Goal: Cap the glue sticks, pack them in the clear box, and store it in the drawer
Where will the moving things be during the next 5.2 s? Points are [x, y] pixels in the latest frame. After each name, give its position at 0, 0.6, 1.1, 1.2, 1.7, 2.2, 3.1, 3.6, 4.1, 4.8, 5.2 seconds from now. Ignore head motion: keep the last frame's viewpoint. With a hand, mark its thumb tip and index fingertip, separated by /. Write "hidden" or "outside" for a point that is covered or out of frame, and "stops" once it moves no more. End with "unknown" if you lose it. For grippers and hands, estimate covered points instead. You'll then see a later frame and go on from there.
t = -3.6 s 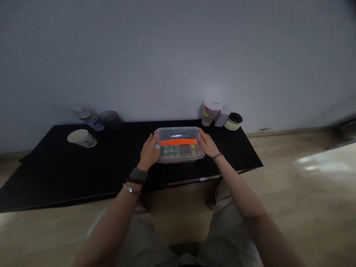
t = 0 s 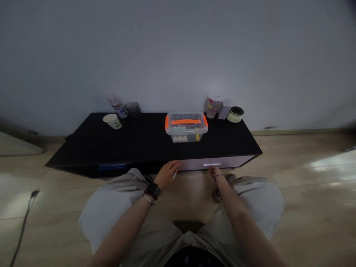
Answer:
clear plastic box with orange latches: [186, 131] [186, 131] [186, 131] [186, 131] [187, 133] [208, 150] hidden hidden [196, 182] hidden hidden
clear lid with orange handle: [186, 122] [186, 122] [186, 122] [185, 122] [186, 125] [208, 141] hidden hidden [197, 177] hidden hidden
white drawer: [211, 163] [213, 173] [206, 179] [205, 181] [204, 184] [214, 184] [213, 190] [215, 192] [214, 186] [214, 166] [218, 163]
left hand: [176, 171]/[181, 164] [182, 180]/[188, 176] [182, 192]/[187, 188] [183, 196]/[187, 191] [184, 203]/[188, 198] [184, 202]/[187, 198] [184, 209]/[187, 206] [184, 211]/[188, 207] [184, 200]/[188, 178] [181, 172]/[182, 157] [178, 164]/[184, 156]
right hand: [211, 159]/[210, 159] [200, 177]/[201, 179] [192, 121]/[187, 118] [190, 122]/[187, 120] [188, 129]/[189, 123] [209, 146]/[207, 138] unknown

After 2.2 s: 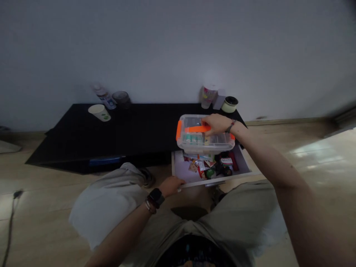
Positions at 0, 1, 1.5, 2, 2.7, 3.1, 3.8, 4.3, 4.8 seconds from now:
clear plastic box with orange latches: [205, 139] hidden hidden [193, 171] hidden hidden hidden hidden hidden
clear lid with orange handle: [204, 130] hidden hidden [193, 166] hidden hidden hidden hidden hidden
white drawer: [210, 172] [209, 178] [211, 179] [210, 173] [210, 155] [214, 152] stops
left hand: [182, 190]/[184, 186] [182, 197]/[185, 193] [182, 198]/[186, 194] [181, 188]/[185, 168] [177, 162]/[178, 147] [174, 155]/[180, 147] [174, 152]/[180, 147] [176, 153]/[180, 147] [162, 117]/[160, 105]

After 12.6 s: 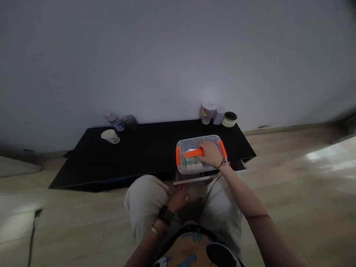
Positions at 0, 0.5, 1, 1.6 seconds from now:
clear plastic box with orange latches: [200, 159] [185, 146] stops
clear lid with orange handle: [200, 153] [185, 141] stops
white drawer: [208, 174] [207, 165] hidden hidden
left hand: [186, 198]/[188, 185] [160, 156]/[161, 152] [167, 144]/[167, 144] [165, 146]/[165, 146]
right hand: [200, 154]/[198, 150] [188, 142]/[186, 139] [203, 135]/[202, 135] [182, 142]/[184, 138]

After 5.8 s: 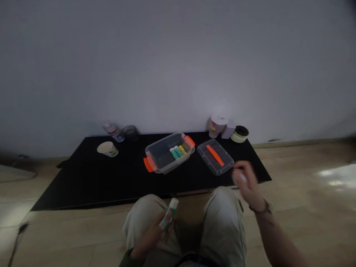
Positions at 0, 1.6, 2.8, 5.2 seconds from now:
green and white glue stick: [169, 214] [183, 163] [181, 168] [181, 168]
green and white glue stick: [179, 152] [170, 146] [167, 231] [203, 165]
yellow glue stick: [183, 151] [183, 151] [183, 151] [180, 136]
white glue stick cap: [243, 177] hidden [199, 157] [199, 157]
white glue stick cap: hidden hidden [239, 155] [193, 157]
yellow glue stick cap: [181, 148] [181, 148] [181, 148] [178, 133]
left hand: [170, 211]/[173, 223] [183, 167]/[182, 162] [176, 212]/[181, 228] [176, 165]/[174, 156]
right hand: [222, 170]/[222, 166] [172, 149]/[170, 147] [219, 159]/[216, 169] [180, 143]/[176, 134]

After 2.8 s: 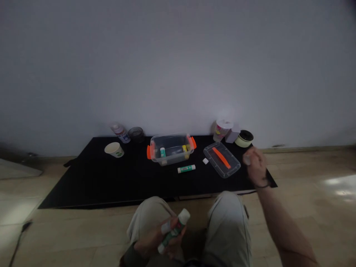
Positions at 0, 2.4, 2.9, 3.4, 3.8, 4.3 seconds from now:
green and white glue stick: [174, 231] [208, 167] stops
yellow glue stick: [185, 152] [187, 138] [196, 203] [195, 188] [195, 178] [194, 170]
white glue stick cap: [247, 159] [197, 159] stops
yellow glue stick cap: [184, 148] [184, 135] [201, 149] [220, 165] [199, 163] [199, 163]
left hand: [182, 213]/[186, 230] [181, 166]/[179, 157] [198, 203]/[201, 203] unknown
right hand: [227, 161]/[223, 172] [186, 144]/[182, 135] unknown

